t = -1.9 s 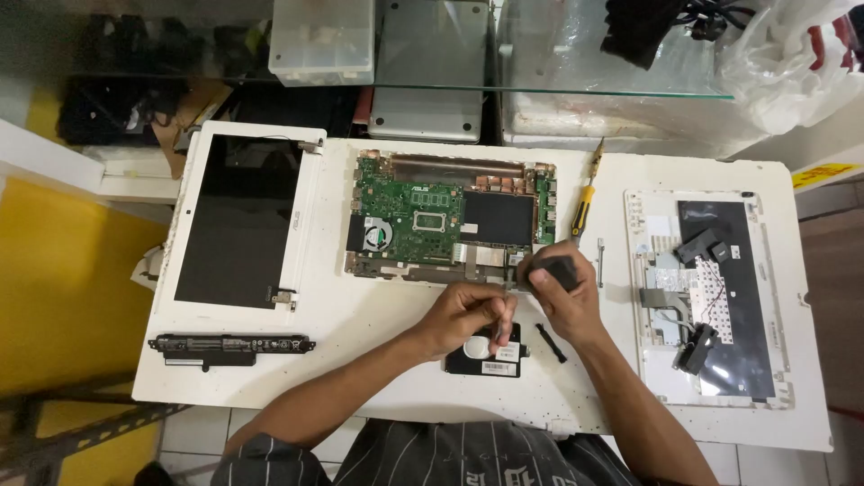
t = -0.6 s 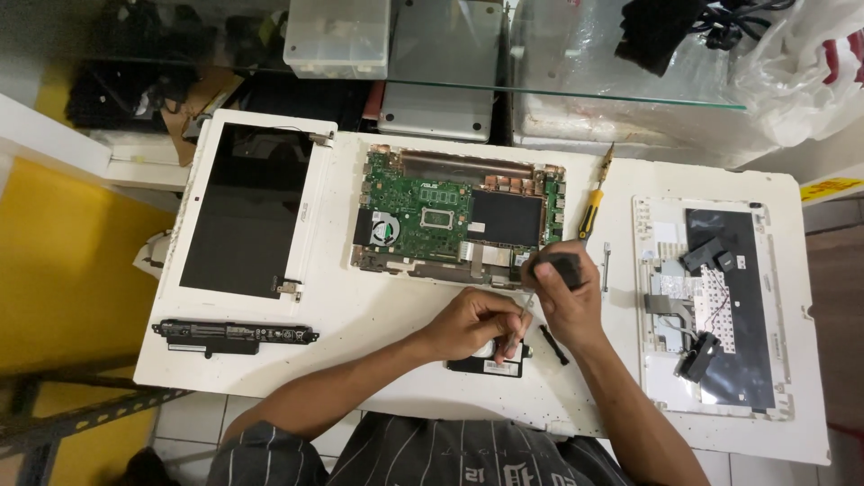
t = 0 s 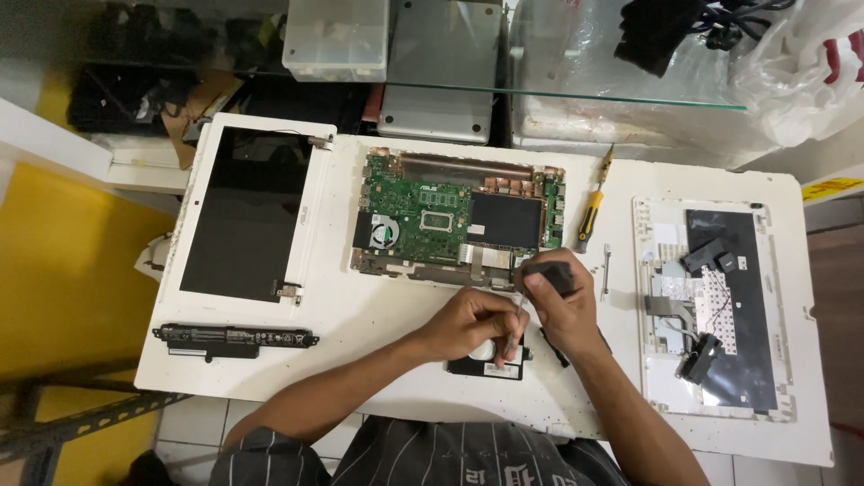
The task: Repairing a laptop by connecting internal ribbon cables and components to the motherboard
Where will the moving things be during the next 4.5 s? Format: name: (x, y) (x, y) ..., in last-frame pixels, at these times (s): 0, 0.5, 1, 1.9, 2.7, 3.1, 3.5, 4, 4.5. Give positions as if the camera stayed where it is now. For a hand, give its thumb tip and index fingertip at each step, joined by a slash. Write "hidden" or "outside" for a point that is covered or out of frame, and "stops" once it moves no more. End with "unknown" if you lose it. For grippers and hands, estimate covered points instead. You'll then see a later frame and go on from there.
dark gray sanding pad: (549, 277) (557, 279) (550, 289) (562, 282) (560, 285) (565, 289) (555, 288) (561, 286) (540, 283)
thin metal bracket: (521, 305) (507, 284) (517, 302) (530, 304) (518, 291) (527, 302) (528, 306) (525, 302) (509, 291)
left hand: (525, 324)/(519, 344) (507, 305)/(506, 327) (520, 318)/(512, 338) (531, 325)/(526, 348) (521, 304)/(513, 329) (532, 321)/(525, 346) (531, 324)/(527, 346) (529, 319)/(523, 341) (516, 302)/(512, 327)
right hand: (527, 272)/(527, 273) (536, 275)/(538, 276) (520, 289)/(522, 286) (534, 277)/(535, 273) (528, 277)/(534, 276) (532, 285)/(536, 284) (519, 285)/(536, 291) (533, 287)/(542, 296) (524, 281)/(519, 282)

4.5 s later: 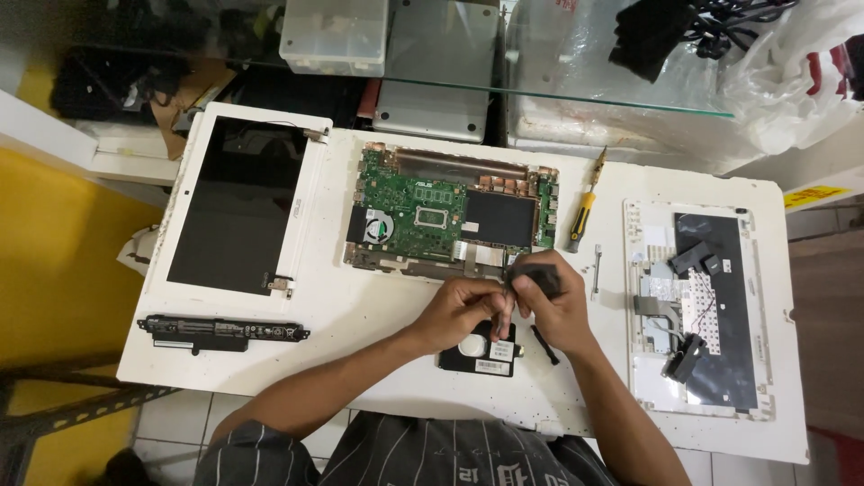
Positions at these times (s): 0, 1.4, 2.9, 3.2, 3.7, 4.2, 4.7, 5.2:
dark gray sanding pad: (536, 278) (537, 267) (551, 280) (551, 272) (543, 268) (553, 271) (542, 275) (556, 269)
thin metal bracket: (505, 286) (507, 289) (512, 290) (509, 285) (514, 289) (511, 285) (511, 291) (529, 311)
left hand: (512, 297)/(507, 322) (510, 301)/(502, 322) (515, 303)/(508, 327) (508, 291)/(503, 317) (516, 302)/(511, 324) (510, 301)/(504, 320) (514, 305)/(508, 327) (523, 328)/(520, 345)
right hand: (520, 276)/(515, 277) (518, 266)/(521, 280) (522, 275)/(536, 289) (527, 268)/(542, 284) (524, 258)/(532, 277) (534, 271)/(543, 286) (520, 269)/(531, 287) (537, 267)/(544, 280)

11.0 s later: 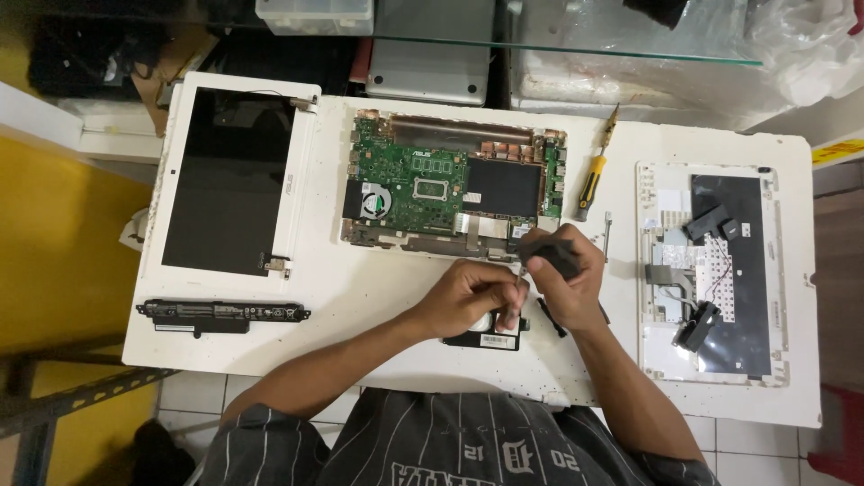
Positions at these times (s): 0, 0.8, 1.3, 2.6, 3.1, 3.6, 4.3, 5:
dark gray sanding pad: (551, 254) (559, 244) (551, 248) (524, 263) (519, 246) (530, 235) (526, 250) (542, 271)
thin metal bracket: (520, 275) (521, 274) (521, 273) (474, 283) (477, 246) (502, 226) (497, 239) (511, 268)
left hand: (522, 291)/(519, 312) (524, 289)/(525, 310) (524, 287)/(523, 310) (499, 264)/(489, 289) (478, 224)/(488, 269) (510, 263)/(490, 193) (506, 279)/(490, 203) (512, 312)/(508, 233)
right hand: (525, 252)/(541, 266) (541, 243)/(551, 258) (533, 242)/(544, 260) (506, 271)/(524, 265) (517, 242)/(514, 245) (508, 241)/(522, 241) (510, 257)/(519, 261) (512, 275)/(520, 274)

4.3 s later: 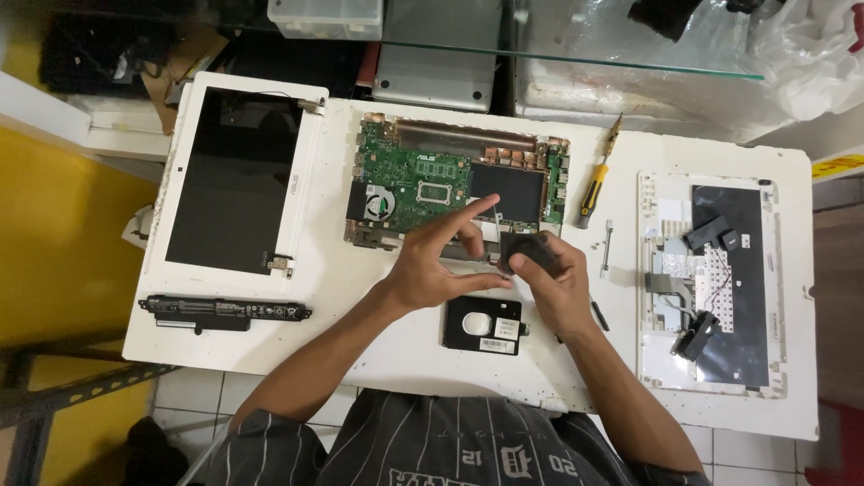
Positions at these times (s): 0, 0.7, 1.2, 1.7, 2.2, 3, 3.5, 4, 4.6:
dark gray sanding pad: (528, 252) (543, 273) (547, 259) (549, 263) (552, 256) (533, 258) (526, 261) (552, 274) (551, 276)
thin metal bracket: (499, 240) (513, 269) (522, 284) (518, 279) (520, 273) (507, 274) (498, 252) (523, 286) (519, 292)
left hand: (508, 280)/(494, 205) (513, 313)/(511, 234) (521, 321)/(526, 242) (518, 309)/(522, 237) (516, 306)/(522, 232) (510, 298)/(509, 235) (504, 284)/(497, 220) (521, 318)/(524, 251) (520, 321)/(523, 252)
right hand: (512, 259)/(521, 263) (513, 276)/(522, 275) (529, 265)/(533, 260) (524, 265)/(534, 259) (525, 258)/(537, 251) (509, 261)/(513, 263) (500, 265)/(505, 271) (523, 262)/(525, 270) (526, 263)/(529, 278)

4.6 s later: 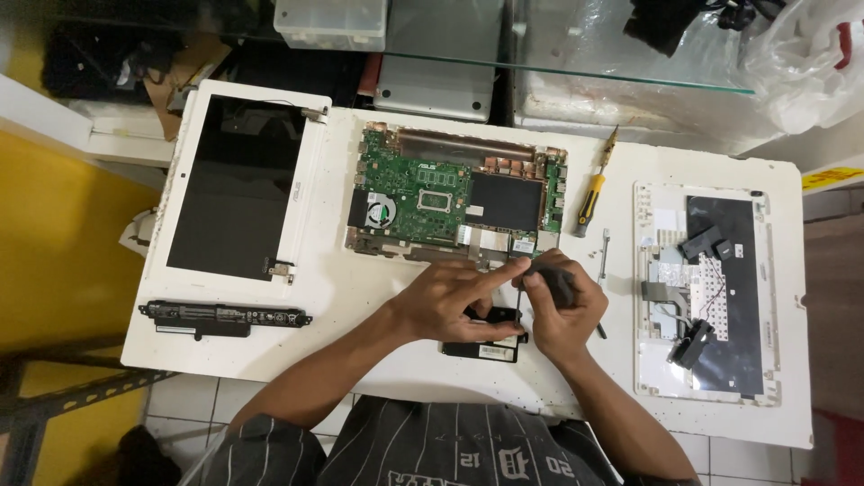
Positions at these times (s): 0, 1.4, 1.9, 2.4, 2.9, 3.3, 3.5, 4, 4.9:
dark gray sanding pad: (551, 283) (547, 265) (551, 265) (545, 265) (532, 272) (532, 273) (541, 261) (524, 268) (535, 272)
thin metal bracket: (520, 298) (516, 287) (520, 291) (517, 293) (511, 298) (511, 300) (513, 294) (510, 285) (501, 268)
left hand: (521, 328)/(524, 260) (511, 321)/(518, 251) (517, 327)/(524, 256) (513, 331)/(520, 256) (505, 347)/(518, 256) (507, 343)/(519, 257) (508, 344)/(518, 256) (511, 332)/(509, 242) (509, 315)/(502, 222)
right hand: (526, 270)/(529, 285) (523, 252)/(523, 275) (534, 253)/(527, 273) (527, 254)/(521, 273) (527, 269)/(506, 268) (524, 271)/(510, 261) (523, 261)/(521, 237) (534, 256)/(532, 249) (533, 268)/(542, 258)

